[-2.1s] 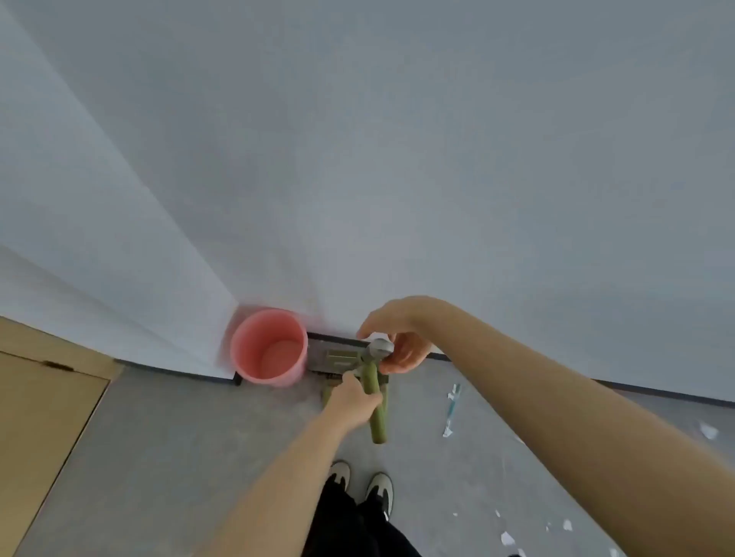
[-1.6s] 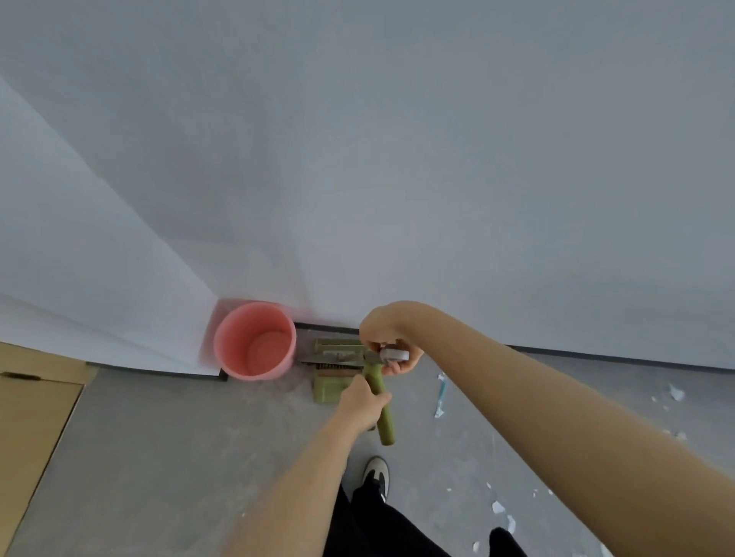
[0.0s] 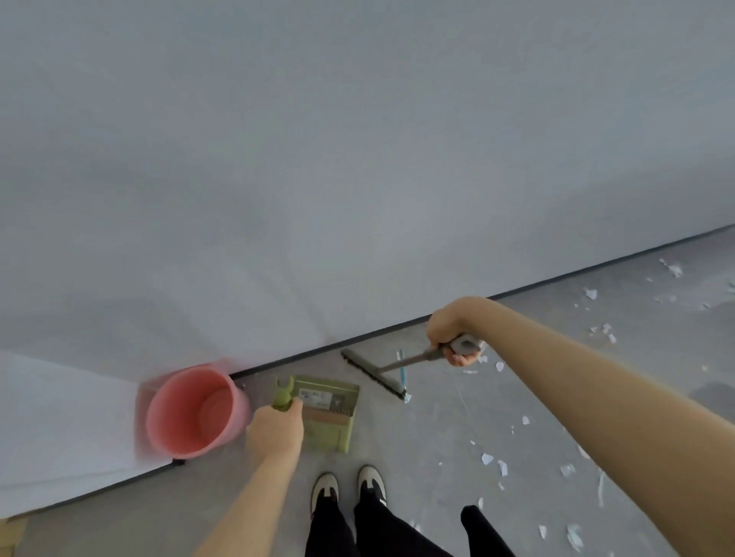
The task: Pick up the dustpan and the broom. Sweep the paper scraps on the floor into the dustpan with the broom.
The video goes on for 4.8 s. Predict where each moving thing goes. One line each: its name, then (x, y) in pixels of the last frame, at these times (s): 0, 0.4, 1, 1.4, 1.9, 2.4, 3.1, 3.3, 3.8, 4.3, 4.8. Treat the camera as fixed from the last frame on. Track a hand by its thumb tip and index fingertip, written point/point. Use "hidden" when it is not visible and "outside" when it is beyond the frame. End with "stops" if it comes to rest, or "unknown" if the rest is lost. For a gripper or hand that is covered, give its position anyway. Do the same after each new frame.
green long-handled dustpan: (324, 413) (356, 396) (416, 385) (439, 376) (448, 415) (453, 524) outside outside outside outside outside
gray broom: (396, 366) (431, 380) (481, 386) (490, 411) (487, 515) outside outside outside outside outside outside
left hand: (295, 397)/(293, 420) (332, 390)/(323, 413) (401, 369)/(383, 381) (433, 354)/(413, 351) (459, 393)/(441, 381) (483, 514)/(464, 476) outside/(442, 544) outside/(444, 552) outside outside outside
right hand: (445, 347)/(442, 361) (476, 379)/(474, 391) (520, 423)/(521, 427) (522, 480)/(515, 479) outside outside outside outside outside outside outside

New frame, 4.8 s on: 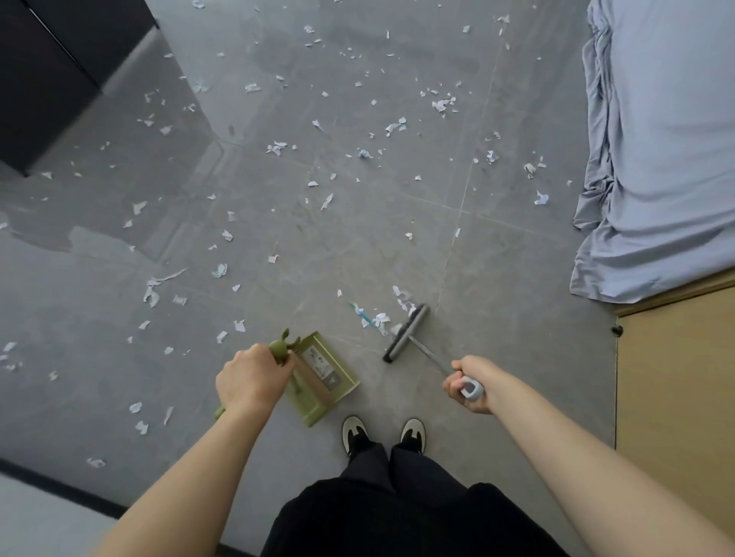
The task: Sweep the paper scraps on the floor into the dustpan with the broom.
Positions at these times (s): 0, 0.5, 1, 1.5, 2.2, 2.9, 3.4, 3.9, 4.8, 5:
green long-handled dustpan: (317, 378) (329, 343) (349, 303) (347, 301) (329, 326) (317, 344) (314, 343) (306, 320) (406, 191) (415, 169)
gray broom: (420, 347) (447, 317) (429, 245) (402, 232) (423, 273) (367, 337) (388, 311) (381, 290) (488, 158) (470, 150)
left hand: (288, 353)/(268, 370) (296, 322)/(278, 338) (319, 286)/(302, 304) (314, 293)/(301, 310) (305, 315)/(285, 333) (291, 325)/(272, 339) (278, 327)/(261, 344) (274, 298)/(258, 315) (370, 172)/(358, 186) (379, 154)/(367, 168)
right hand: (452, 372)/(454, 372) (471, 351)/(466, 343) (473, 265)/(470, 255) (458, 254)/(453, 261) (478, 296)/(477, 312) (432, 349)/(420, 347) (442, 336)/(429, 338) (450, 321)/(438, 320) (526, 184)/(518, 193) (524, 178)/(511, 182)

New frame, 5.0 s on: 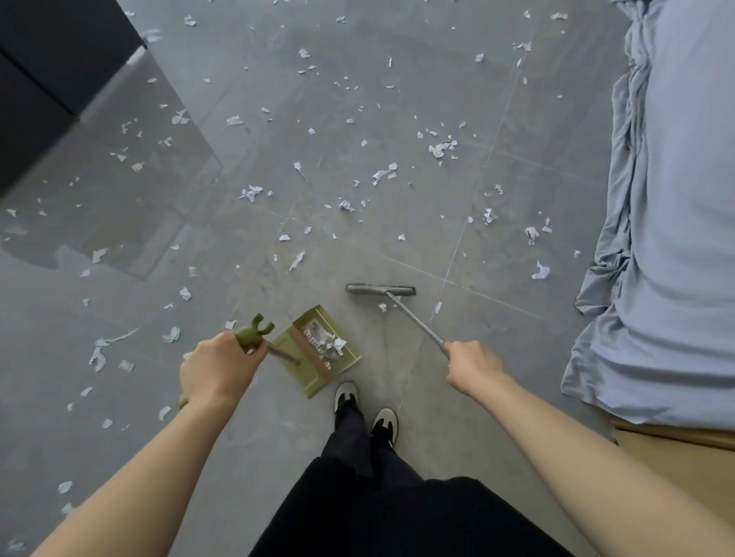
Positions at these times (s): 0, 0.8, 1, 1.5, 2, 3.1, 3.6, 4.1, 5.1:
green long-handled dustpan: (312, 351) (294, 279) (299, 271) (311, 263) (360, 244) (445, 178) (494, 162) (544, 156) (526, 155)
gray broom: (402, 308) (417, 255) (397, 254) (392, 280) (480, 238) (545, 166) (609, 168) (669, 170) (630, 117)
crumpled white paper scrap: (541, 271) (541, 271) (541, 271) (541, 271) (541, 271) (541, 271) (578, 240) (658, 172) (560, 126)
left hand: (261, 338)/(243, 355) (269, 252)/(254, 267) (277, 248)/(258, 263) (290, 240)/(269, 253) (336, 218)/(319, 230) (421, 149)/(405, 159) (481, 143)/(464, 153) (529, 146)/(514, 152) (504, 135)/(490, 150)
right hand: (461, 366)/(450, 357) (466, 299)/(461, 303) (440, 292)/(431, 294) (445, 318)/(440, 316) (516, 284)/(508, 275) (563, 195)/(572, 182) unknown

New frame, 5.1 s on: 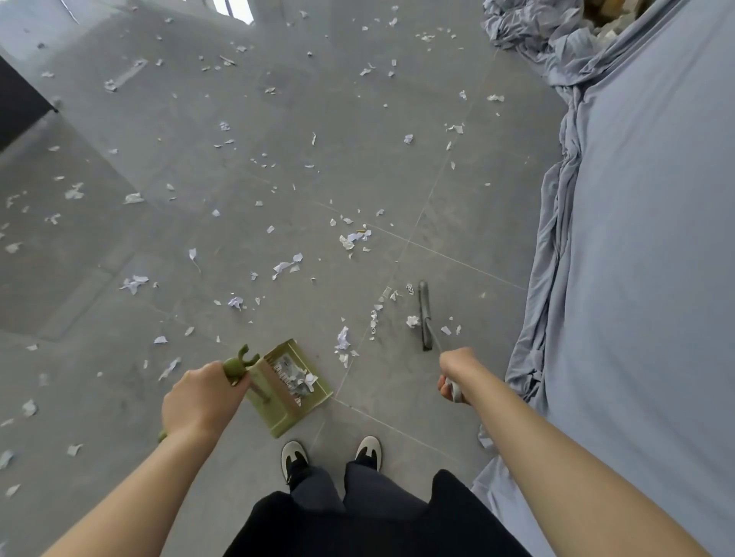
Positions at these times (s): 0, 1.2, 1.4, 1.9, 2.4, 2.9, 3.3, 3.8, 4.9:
green long-handled dustpan: (284, 387) (193, 396) (174, 403) (141, 412) (166, 388) (199, 377) (205, 379) (203, 383) (251, 324)
gray broom: (431, 331) (299, 348) (257, 353) (240, 365) (266, 313) (302, 335) (333, 351) (274, 381) (397, 331)
crumpled white paper scrap: (342, 340) (264, 341) (265, 339) (266, 336) (267, 332) (275, 335) (262, 342) (225, 360) hidden
left hand: (247, 368)/(228, 386) (155, 379)/(137, 393) (136, 387)/(121, 398) (104, 396)/(86, 412) (135, 378)/(112, 392) (168, 364)/(154, 378) (176, 359)/(160, 373) (173, 364)/(157, 379) (217, 310)/(201, 328)
right hand: (451, 370)/(449, 366) (339, 378)/(331, 376) (297, 381)/(290, 382) (278, 391)/(272, 387) (298, 342)/(292, 343) (348, 373)/(342, 375) (361, 400)/(362, 400) (316, 420)/(316, 408) (420, 370)/(416, 362)

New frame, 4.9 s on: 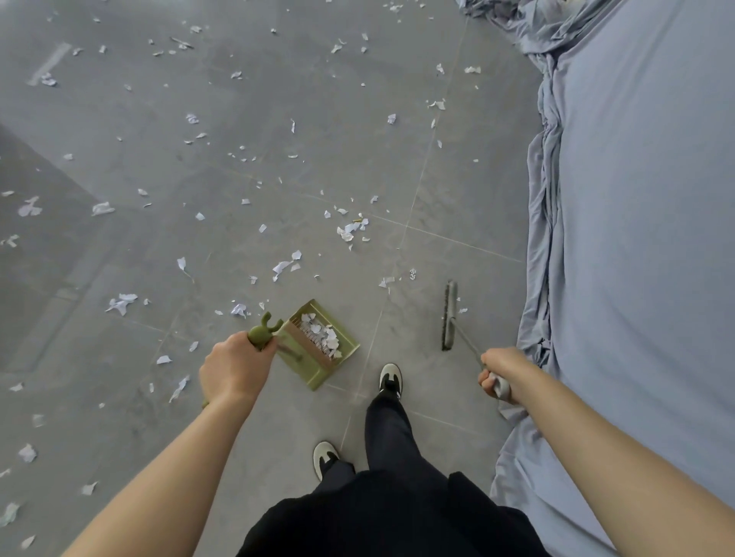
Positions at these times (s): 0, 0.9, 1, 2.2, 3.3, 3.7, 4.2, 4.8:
green long-handled dustpan: (311, 345) (338, 259) (326, 255) (266, 231) (320, 182) (343, 160) (354, 128) (317, 103)
gray broom: (459, 331) (447, 247) (432, 237) (307, 193) (391, 154) (419, 123) (457, 99) (394, 90)
cluster of white paper scraps: (351, 230) (351, 230) (351, 230) (351, 230) (351, 230) (351, 230) (351, 230) (373, 82)
left hand: (275, 334)/(259, 356) (300, 251)/(285, 269) (284, 246)/(271, 264) (230, 222)/(207, 243) (282, 171)/(267, 189) (304, 145)/(290, 162) (319, 114)/(305, 128) (288, 90)/(278, 103)
right hand: (490, 368)/(489, 361) (458, 259)/(454, 250) (444, 250)/(439, 241) (354, 203)/(348, 199) (447, 151)/(440, 150) (469, 131)/(457, 146) (477, 122)/(473, 116) (414, 108)/(411, 102)

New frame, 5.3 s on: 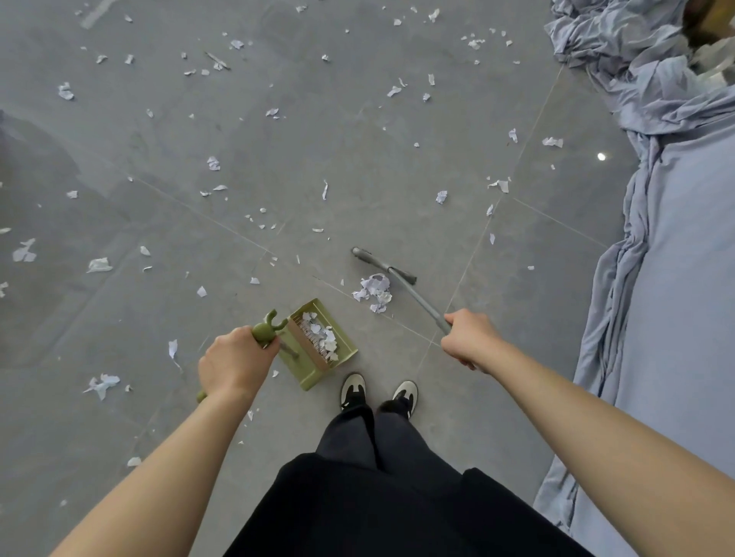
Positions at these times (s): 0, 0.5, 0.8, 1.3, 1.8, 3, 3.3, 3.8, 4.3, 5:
green long-handled dustpan: (312, 343) (314, 338) (316, 335) (316, 331) (313, 332) (347, 293) (398, 251) (492, 188) (506, 142) (489, 88)
gray broom: (407, 286) (401, 295) (431, 286) (408, 322) (365, 323) (417, 276) (502, 248) (628, 228) (618, 191) (576, 84)
cluster of white paper scraps: (374, 292) (379, 304) (376, 305) (371, 305) (330, 323) (357, 289) (404, 250) (487, 194) (499, 153) (483, 104)
left hand: (276, 333)/(257, 353) (277, 327)/(262, 348) (282, 321)/(266, 338) (285, 317)/(267, 329) (278, 320)/(259, 339) (317, 278)/(301, 296) (369, 236)/(351, 253) (460, 166)/(438, 182) (476, 122)/(459, 138) (462, 63)/(448, 76)
right hand: (460, 340)/(441, 337) (480, 327)/(458, 317) (502, 338)/(480, 332) (454, 383)/(449, 354) (442, 368)/(417, 353) (467, 331)/(464, 305) (538, 302)/(536, 285) (643, 263)/(637, 254) (628, 214)/(631, 203) (603, 115)/(609, 107)

